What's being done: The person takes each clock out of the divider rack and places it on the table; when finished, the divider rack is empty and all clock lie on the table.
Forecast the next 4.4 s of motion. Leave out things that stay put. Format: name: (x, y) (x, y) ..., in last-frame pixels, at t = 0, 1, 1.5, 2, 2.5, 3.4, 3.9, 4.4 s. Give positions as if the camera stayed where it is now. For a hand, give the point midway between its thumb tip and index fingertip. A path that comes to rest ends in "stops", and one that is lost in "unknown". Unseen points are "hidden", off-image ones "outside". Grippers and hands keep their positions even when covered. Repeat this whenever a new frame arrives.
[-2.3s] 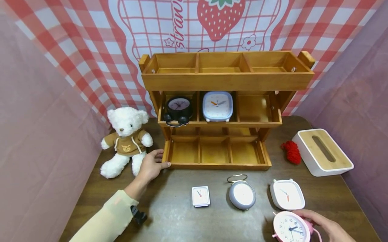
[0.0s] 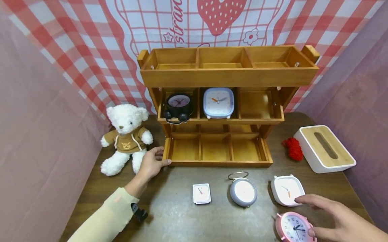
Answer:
right hand: (300, 213) (247, 149) (235, 135) (230, 122) (223, 115) (218, 105) (219, 105) (221, 101)

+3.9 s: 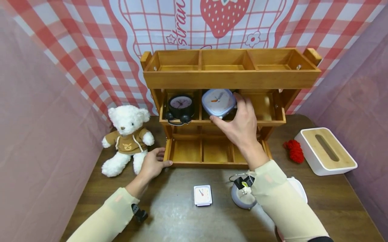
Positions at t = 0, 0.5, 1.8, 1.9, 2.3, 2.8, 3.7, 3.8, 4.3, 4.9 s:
light blue square alarm clock: (219, 103) (219, 102) (238, 112) (238, 112) (241, 119) (257, 147) (256, 219) (254, 223) (248, 228) (251, 226)
right hand: (221, 106) (223, 103) (246, 115) (246, 115) (250, 122) (267, 151) (266, 217) (263, 220) (255, 225) (256, 223)

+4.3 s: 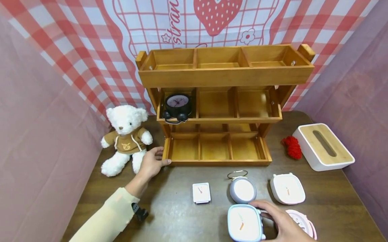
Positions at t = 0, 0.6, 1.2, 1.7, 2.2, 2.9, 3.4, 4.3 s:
right hand: (252, 220) (253, 219) (257, 219) (259, 218) (257, 194) (211, 147) (190, 126) (182, 116)

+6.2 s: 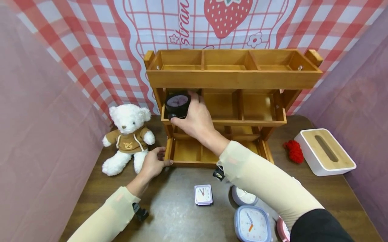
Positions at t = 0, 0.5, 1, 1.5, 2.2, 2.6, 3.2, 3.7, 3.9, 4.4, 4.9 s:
black twin-bell alarm clock: (178, 106) (179, 108) (178, 110) (177, 109) (184, 114) (199, 127) (206, 175) (198, 208) (195, 215) (190, 231) hidden
right hand: (179, 104) (183, 108) (182, 110) (178, 107) (187, 116) (202, 129) (209, 174) (200, 205) (197, 214) (192, 228) unknown

